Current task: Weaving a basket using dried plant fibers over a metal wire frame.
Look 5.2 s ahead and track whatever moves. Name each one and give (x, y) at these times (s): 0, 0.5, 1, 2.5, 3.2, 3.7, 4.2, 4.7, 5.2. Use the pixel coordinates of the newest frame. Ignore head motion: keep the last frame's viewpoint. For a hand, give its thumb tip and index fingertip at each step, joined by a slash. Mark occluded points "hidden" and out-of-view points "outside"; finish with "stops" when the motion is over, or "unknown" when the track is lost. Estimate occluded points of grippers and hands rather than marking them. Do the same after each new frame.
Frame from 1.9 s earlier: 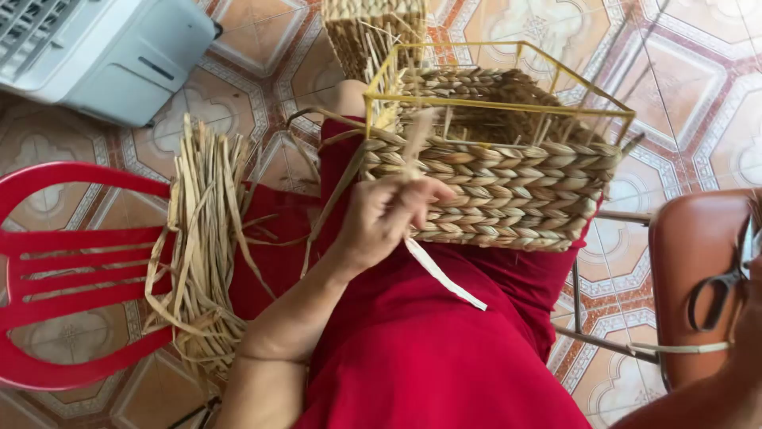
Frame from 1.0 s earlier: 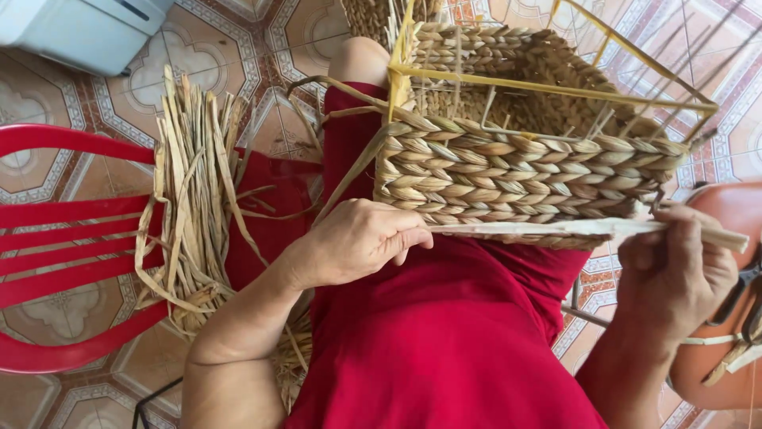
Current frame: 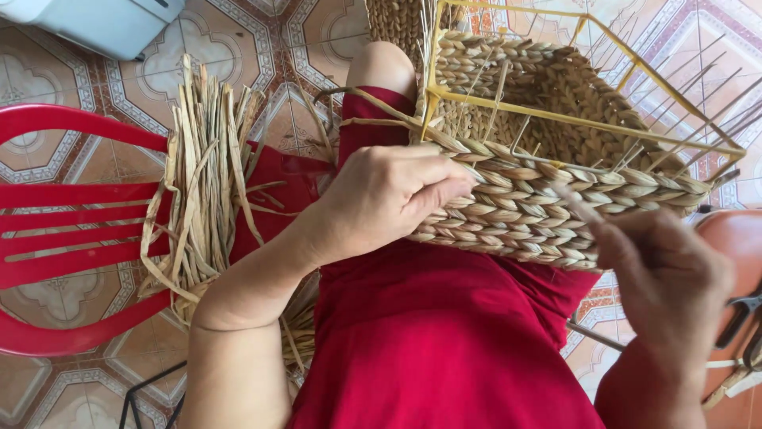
woven basket on yellow wire frame: (554, 153) (550, 145) (548, 143) (560, 147) (540, 137) (545, 139) (535, 130) (539, 131) (547, 136)
single dried fiber strip: (577, 205) (542, 164) (537, 165) (614, 212) (637, 47) (639, 61) (603, 210) (558, 209) (571, 82)
left hand: (471, 191)/(468, 185) (490, 139)/(499, 119) (502, 143)/(486, 146) (516, 159)/(525, 143) (513, 161)/(508, 152) (506, 162)/(508, 151) (507, 153)/(512, 144) (502, 159)/(510, 144) (514, 160)/(513, 147)
right hand: (591, 232)/(594, 237) (550, 168)/(572, 177) (549, 170)/(565, 167) (615, 228)/(611, 205) outside outside unknown

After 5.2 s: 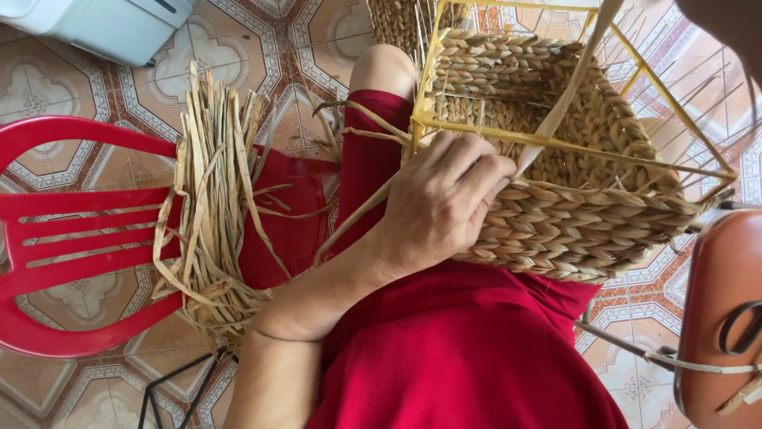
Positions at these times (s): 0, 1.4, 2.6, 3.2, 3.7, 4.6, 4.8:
single dried fiber strip: (569, 95) (573, 93) (506, 166) (494, 184) (518, 150) (533, 153) (519, 159)
left hand: (508, 180)/(506, 168) (491, 200)/(505, 183) (446, 268)/(432, 249) (464, 237)/(458, 233) (520, 174)/(495, 160) (502, 174)/(485, 167) (487, 228)/(451, 220)
right hand: (583, 90)/(560, 70) (526, 143)/(516, 143) unknown

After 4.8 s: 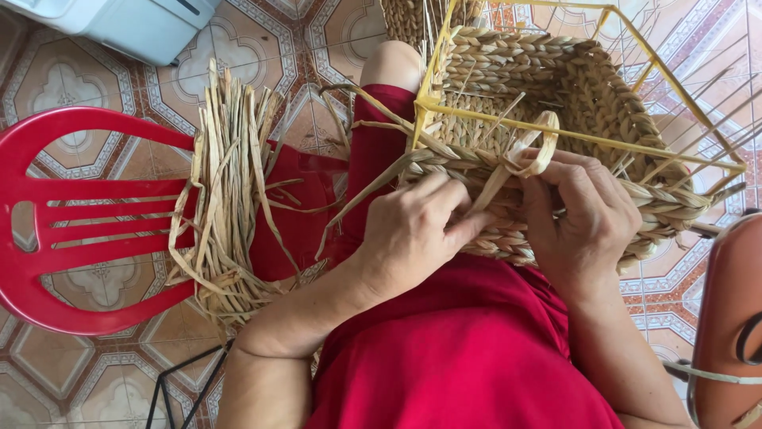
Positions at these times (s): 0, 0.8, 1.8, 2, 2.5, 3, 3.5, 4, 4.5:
woven basket on yellow wire frame: (550, 145) (546, 147) (546, 143) (546, 141) (534, 147) (535, 148) (524, 164) (533, 161) (554, 139)
single dried fiber strip: (524, 153) (448, 228) (473, 275) (482, 273) (592, 111) (610, 23) (516, 205) (579, 144) (557, 86)
left hand: (490, 220)/(456, 211) (421, 284)/(420, 271) (478, 206)/(480, 197) (479, 171)/(508, 153) (503, 163)/(502, 153) (496, 160)/(488, 151) (490, 165)/(482, 156) (496, 172)/(482, 166) (490, 203)/(510, 182)
right hand: (528, 168)/(538, 172) (534, 161)/(537, 165) (486, 230)/(486, 218) (487, 230)/(484, 218) (713, 71)/(682, 82) outside (541, 160)/(530, 147) (614, 101)/(593, 67) (546, 116)/(534, 111)

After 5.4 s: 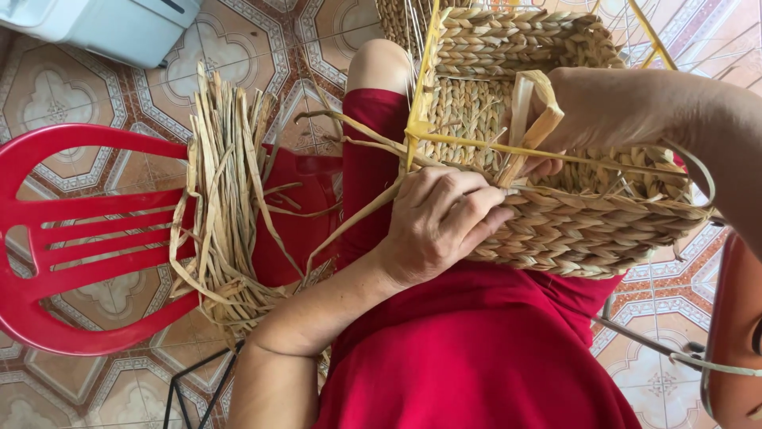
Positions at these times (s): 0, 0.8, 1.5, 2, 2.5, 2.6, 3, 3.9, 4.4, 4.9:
woven basket on yellow wire frame: (548, 143) (542, 142) (543, 147) (542, 141) (536, 150) (533, 150) (534, 144) (548, 146) stops
single dried fiber strip: (538, 107) (529, 111) (561, 273) (575, 222) (599, 136) (612, 92) (505, 207) (546, 84) (540, 111) (531, 123)
left hand: (507, 208)/(499, 195) (485, 191)/(501, 162) (488, 185)/(505, 163) (488, 181)/(505, 167) (509, 184)/(499, 173) (503, 184)/(491, 174) (514, 199)/(495, 173) (508, 215)/(510, 201) (520, 213)/(523, 191) (519, 219)/(517, 206)
right hand: (529, 173)/(521, 159) (570, 250)/(571, 217) (632, 365)/(624, 341) unknown

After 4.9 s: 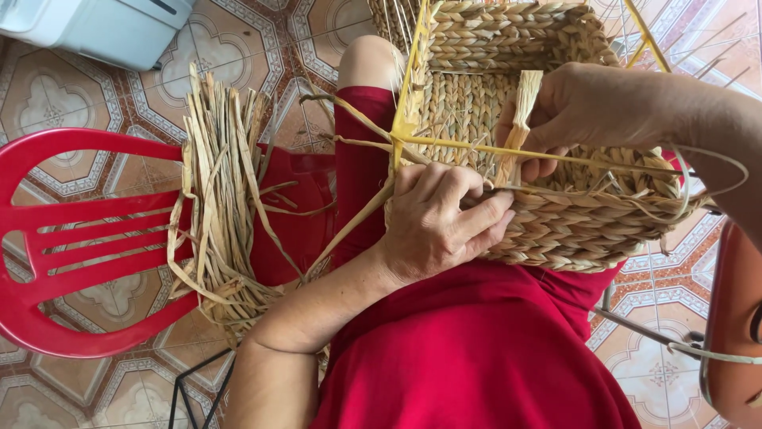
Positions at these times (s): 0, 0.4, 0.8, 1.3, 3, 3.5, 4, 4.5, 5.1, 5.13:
woven basket on yellow wire frame: (536, 137) (536, 134) (535, 136) (540, 140) (543, 153) (525, 150) (528, 155) (529, 150) stops
single dried fiber strip: (522, 117) (530, 117) (526, 127) (518, 138) hidden (569, 201) (509, 128) (520, 99) (512, 122) (512, 122)
left hand: (510, 214)/(507, 201) (507, 210)/(509, 201) (508, 207)/(504, 198) (514, 211)/(506, 198) (520, 187)/(510, 179) (509, 196)/(496, 174) (490, 203)/(478, 197) (480, 215)/(505, 198) (496, 214)/(509, 198) (497, 214)/(509, 198)
right hand: (520, 147)/(504, 151) (527, 166)/(530, 172) (513, 178)/(537, 183) (528, 139)/(530, 140) unknown

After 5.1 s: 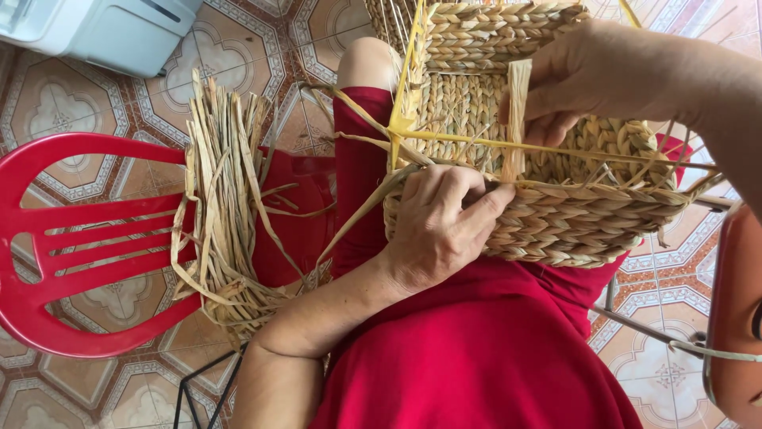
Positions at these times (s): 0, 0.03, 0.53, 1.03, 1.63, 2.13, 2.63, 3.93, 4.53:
single dried fiber strip: (516, 113) (516, 113) (514, 122) (507, 135) (510, 150) (569, 109) (610, 80) (543, 82) (534, 122)
left hand: (500, 204)/(512, 187) (501, 203)/(513, 187) (510, 201)/(510, 189) (518, 203)/(506, 195) (490, 186)/(511, 159) (494, 176)/(515, 160) (501, 185)/(537, 157) (489, 202)/(500, 192) (497, 201)/(519, 180)
right hand: (518, 97)/(515, 110) (517, 102)/(515, 116) (502, 123)/(495, 140) (503, 130)/(496, 143) (524, 213)/(527, 189) unknown

